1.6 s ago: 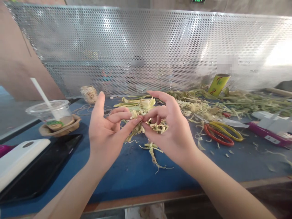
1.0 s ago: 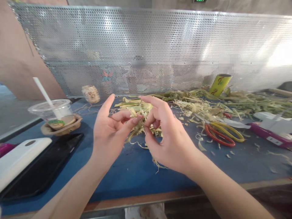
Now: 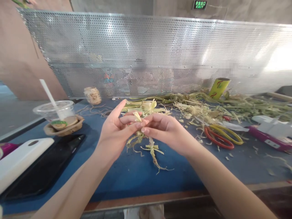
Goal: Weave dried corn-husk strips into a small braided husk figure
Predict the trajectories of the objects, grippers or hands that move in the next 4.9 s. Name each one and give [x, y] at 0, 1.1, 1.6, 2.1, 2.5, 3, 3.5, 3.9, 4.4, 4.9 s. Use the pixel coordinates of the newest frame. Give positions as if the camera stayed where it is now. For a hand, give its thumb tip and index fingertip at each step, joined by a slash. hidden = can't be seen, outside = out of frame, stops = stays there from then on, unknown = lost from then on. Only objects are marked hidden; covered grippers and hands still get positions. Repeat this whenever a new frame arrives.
small braided corn-husk figure: [140, 128] [148, 129] [145, 127] [145, 123] [143, 123] [143, 125] [141, 127] [140, 129] [143, 129] [145, 130]
right hand: [141, 130]/[143, 127] [147, 128]/[150, 126] [142, 133]/[144, 122] [152, 122]/[144, 122] [150, 123]/[143, 123] [148, 124]/[144, 126] [145, 126]/[143, 127] [147, 127]/[141, 128] [149, 127]/[145, 128] [152, 128]/[148, 130]

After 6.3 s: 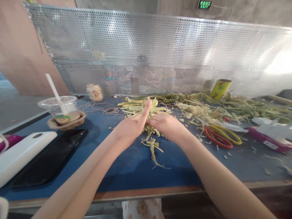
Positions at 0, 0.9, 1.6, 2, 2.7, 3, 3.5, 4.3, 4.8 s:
small braided corn-husk figure: [148, 128] [151, 128] [148, 126] [151, 128] [150, 121] [146, 118] [145, 118] [147, 117] [146, 126]
left hand: [142, 126]/[148, 106] [138, 127]/[156, 109] [142, 126]/[153, 106] [138, 127]/[157, 112] [144, 122]/[143, 95] [140, 118]/[134, 90] [139, 118]/[136, 91] [142, 120]/[142, 94] [141, 123]/[131, 92]
right hand: [153, 125]/[148, 126] [161, 125]/[157, 130] [156, 124]/[155, 128] [158, 125]/[155, 131] [154, 117]/[152, 121] [148, 115]/[147, 118] [145, 119]/[148, 122] [151, 117]/[146, 117] [146, 125]/[146, 126]

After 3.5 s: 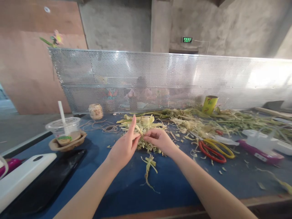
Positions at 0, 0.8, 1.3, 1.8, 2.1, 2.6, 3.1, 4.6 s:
small braided corn-husk figure: [142, 137] [144, 136] [143, 144] [147, 144] [150, 152] [148, 152] [143, 144] [141, 142]
left hand: [137, 137]/[134, 114] [139, 139]/[139, 118] [139, 141]/[130, 114] [142, 142]/[129, 118] [147, 151]/[120, 121] [146, 147]/[125, 111] [144, 139]/[122, 110] [140, 137]/[128, 114]
right hand: [142, 137]/[145, 140] [148, 135]/[144, 135] [144, 144]/[143, 144] [145, 138]/[145, 132] [146, 147]/[144, 134] [145, 147]/[143, 134] [144, 151]/[143, 133] [144, 143]/[143, 145]

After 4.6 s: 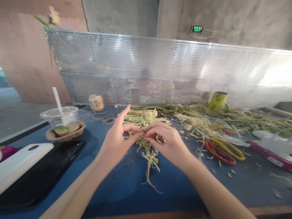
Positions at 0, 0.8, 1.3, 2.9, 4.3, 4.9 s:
small braided corn-husk figure: [143, 137] [149, 137] [150, 136] [154, 151] [148, 143] [154, 152]
left hand: [142, 132]/[129, 105] [143, 134]/[139, 112] [148, 137]/[126, 103] [148, 142]/[142, 124] [147, 141]/[129, 111] [147, 148]/[140, 118]
right hand: [147, 138]/[146, 141] [148, 132]/[153, 133] [149, 131]/[159, 122] [156, 144]/[150, 129] [150, 138]/[152, 133] [149, 140]/[155, 129]

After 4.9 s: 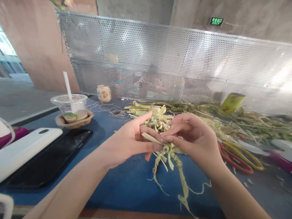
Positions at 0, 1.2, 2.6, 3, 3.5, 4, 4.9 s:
small braided corn-husk figure: [169, 150] [159, 144] [165, 135] [161, 140] [158, 141] [156, 138] [164, 139]
left hand: [163, 145]/[152, 112] [159, 140]/[140, 104] [164, 132]/[140, 90] [160, 134]/[151, 91] [154, 137]/[157, 95] [151, 134]/[139, 89] [141, 119]/[127, 85]
right hand: [165, 137]/[173, 125] [166, 137]/[165, 130] [170, 147]/[170, 158] [169, 147]/[166, 152] [168, 139]/[165, 144] [166, 142]/[167, 152] [174, 135]/[171, 139]

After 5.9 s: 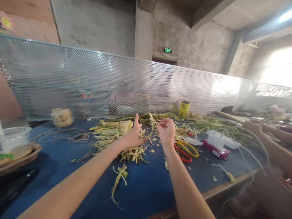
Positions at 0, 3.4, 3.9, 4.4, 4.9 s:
small braided corn-husk figure: [154, 127] [127, 146] [139, 137] [152, 133] [162, 130]
scissors with red and yellow handles: [181, 147] hidden [164, 163] [176, 156] [183, 151]
left hand: [148, 138]/[140, 113] [122, 152]/[122, 131] [135, 143]/[137, 126] [151, 139]/[157, 132] [161, 136]/[161, 125]

